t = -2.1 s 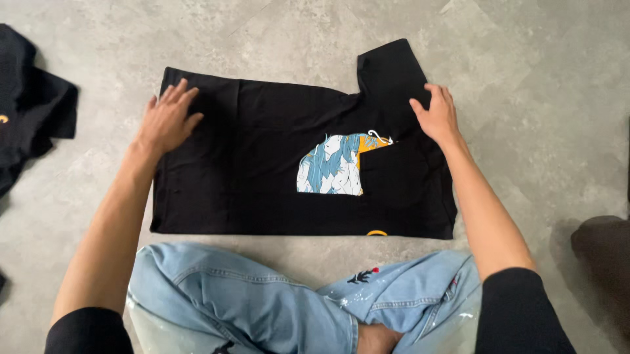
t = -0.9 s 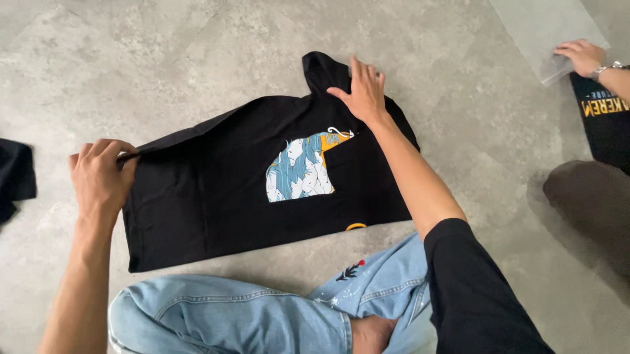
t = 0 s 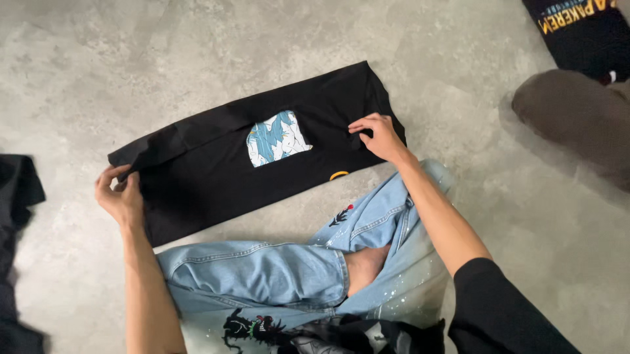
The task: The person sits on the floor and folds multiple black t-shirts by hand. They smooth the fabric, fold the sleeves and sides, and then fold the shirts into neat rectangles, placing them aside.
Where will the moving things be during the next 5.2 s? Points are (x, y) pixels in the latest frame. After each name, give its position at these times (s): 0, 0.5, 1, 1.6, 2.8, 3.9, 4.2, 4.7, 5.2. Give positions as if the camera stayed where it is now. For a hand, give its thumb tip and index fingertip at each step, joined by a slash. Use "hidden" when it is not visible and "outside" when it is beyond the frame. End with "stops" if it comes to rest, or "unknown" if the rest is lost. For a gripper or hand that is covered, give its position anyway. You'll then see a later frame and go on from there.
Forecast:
black printed t-shirt: (264, 152) (265, 155) (268, 157) (261, 156) (251, 163) (259, 158) (254, 161) (246, 156) (236, 160)
left hand: (132, 175)/(128, 167) (120, 174)/(90, 174) (116, 174)/(91, 174) (107, 169)/(86, 166) (312, 151)/(303, 153) (340, 149)/(319, 124) (317, 151)/(306, 120) (158, 180)/(155, 161) (140, 184)/(136, 179)
right hand: (360, 134)/(348, 128) (361, 136)/(357, 132) (365, 156)/(363, 155) (372, 150)/(371, 135) (358, 153)/(370, 143) (337, 130)/(349, 106) (318, 138)/(318, 112) (273, 145)/(263, 131) (255, 138)/(248, 136)

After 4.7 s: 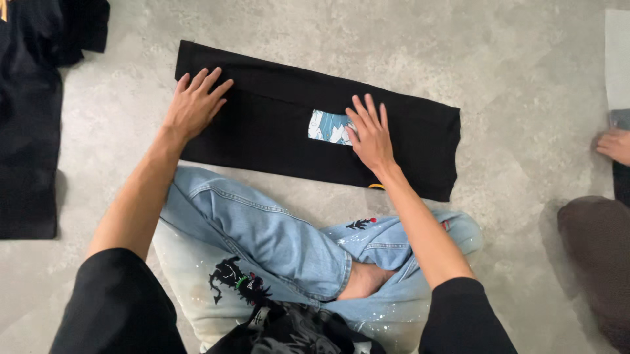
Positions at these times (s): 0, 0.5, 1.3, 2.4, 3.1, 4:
black printed t-shirt: (317, 123) (306, 122) (291, 120) (304, 125) (360, 131) (388, 140)
left hand: (224, 100)/(231, 80) (207, 94)/(204, 87) (180, 112)/(149, 106) (180, 127)/(163, 120) (377, 173)/(373, 153) (413, 170)/(408, 165)
right hand: (347, 126)/(346, 109) (334, 111)/(329, 105) (270, 83)/(276, 69) (166, 67)/(180, 77) (383, 93)/(409, 70) (434, 115)/(454, 94)

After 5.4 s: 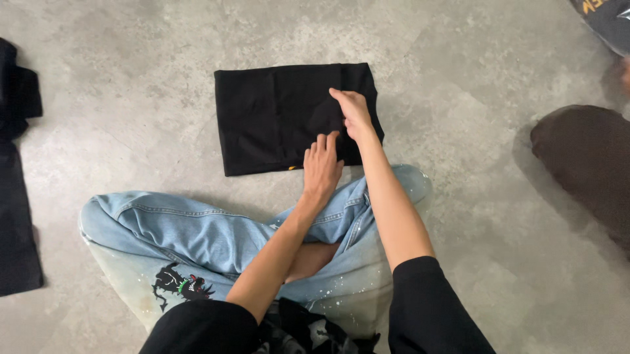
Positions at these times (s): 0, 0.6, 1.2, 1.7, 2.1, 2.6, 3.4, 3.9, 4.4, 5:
black printed t-shirt: (295, 118) (298, 120) (304, 119) (305, 120) (303, 118) (293, 122) (254, 130) (255, 133) (265, 128) (230, 102)
left hand: (341, 164)/(337, 133) (343, 164)/(340, 152) (369, 165)/(366, 157) (247, 179)/(245, 164) (244, 179)/(243, 178) (234, 87)/(220, 70) (242, 132)/(231, 101) (232, 124)/(226, 107) (194, 106)/(188, 109) (162, 147)/(163, 138)
right hand: (331, 89)/(335, 94) (331, 86)/(343, 80) (359, 82)/(371, 73) (365, 100)/(381, 88) (369, 97)/(376, 90) (321, 97)/(335, 78) (251, 125)/(248, 94) (276, 103)/(289, 81) (318, 93)/(331, 81) (334, 119)/(328, 96)

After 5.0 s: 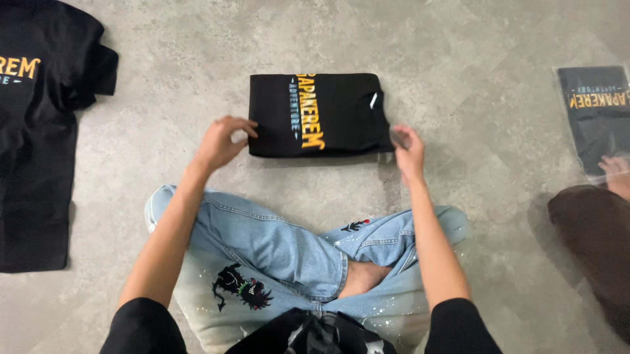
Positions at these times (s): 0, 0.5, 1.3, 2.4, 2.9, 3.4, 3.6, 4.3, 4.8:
black printed t-shirt: (317, 115) (309, 129) (313, 145) (323, 137) (324, 144) (322, 137) (325, 130) (324, 126) (324, 125)
left hand: (249, 142)/(256, 134) (273, 191)/(275, 188) (283, 102)/(276, 102) (283, 98)/(278, 97) (283, 83)/(279, 85) (282, 114)/(277, 113) stops
right hand: (395, 148)/(396, 127) (348, 154)/(355, 150) (351, 100)/(364, 105) (368, 86)/(372, 89) (366, 92)/(372, 96) (364, 121)/(373, 120) (364, 134)/(371, 134) (366, 122)/(369, 123) (367, 122)/(369, 121)

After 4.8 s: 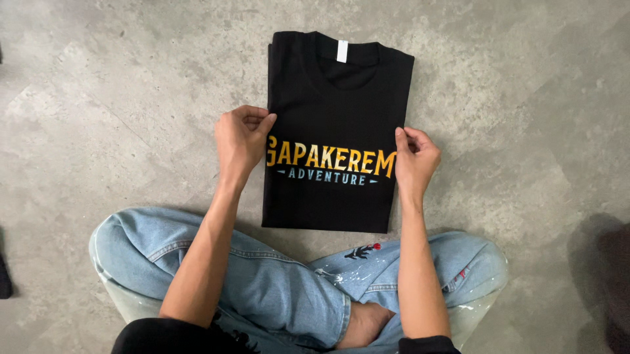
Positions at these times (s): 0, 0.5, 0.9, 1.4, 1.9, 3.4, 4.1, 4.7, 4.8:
black printed t-shirt: (335, 133) (333, 133) (330, 140) (330, 157) (335, 151) (528, 137) (600, 155) (564, 141) (564, 141)
left hand: (275, 117)/(267, 117) (270, 121)/(268, 125) (293, 125)/(280, 96) (306, 144)/(281, 102) (277, 127)/(270, 131) (470, 146)/(458, 122) (489, 208)/(519, 184) (73, 181)/(47, 163) (8, 238)/outside
right hand: (398, 129)/(401, 127) (397, 131)/(400, 129) (376, 128)/(404, 105) (370, 140)/(403, 109) (391, 149)/(399, 149) (565, 160)/(577, 159) (556, 180)/(593, 167) (225, 90)/(225, 79) (145, 76)/(148, 69)

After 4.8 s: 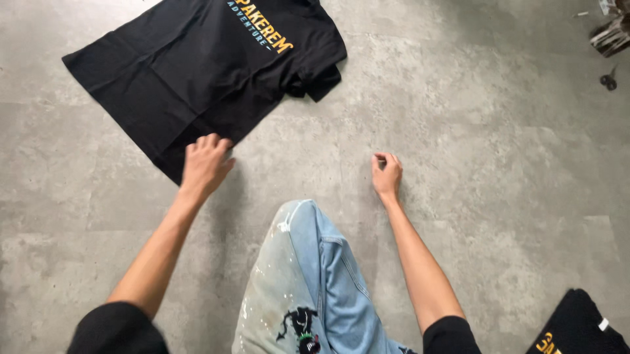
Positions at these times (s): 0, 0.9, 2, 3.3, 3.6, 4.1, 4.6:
black printed t-shirt: (202, 71) (197, 41) (458, 231) (496, 208) (484, 201) (469, 202) (483, 215)
left hand: (231, 165)/(229, 146) (142, 130)/(148, 132) (342, 226)/(348, 196) unknown
right hand: (373, 156)/(376, 155) outside/(335, 6) (499, 338)/outside outside (571, 320)/(581, 321) (510, 347)/(509, 349) outside

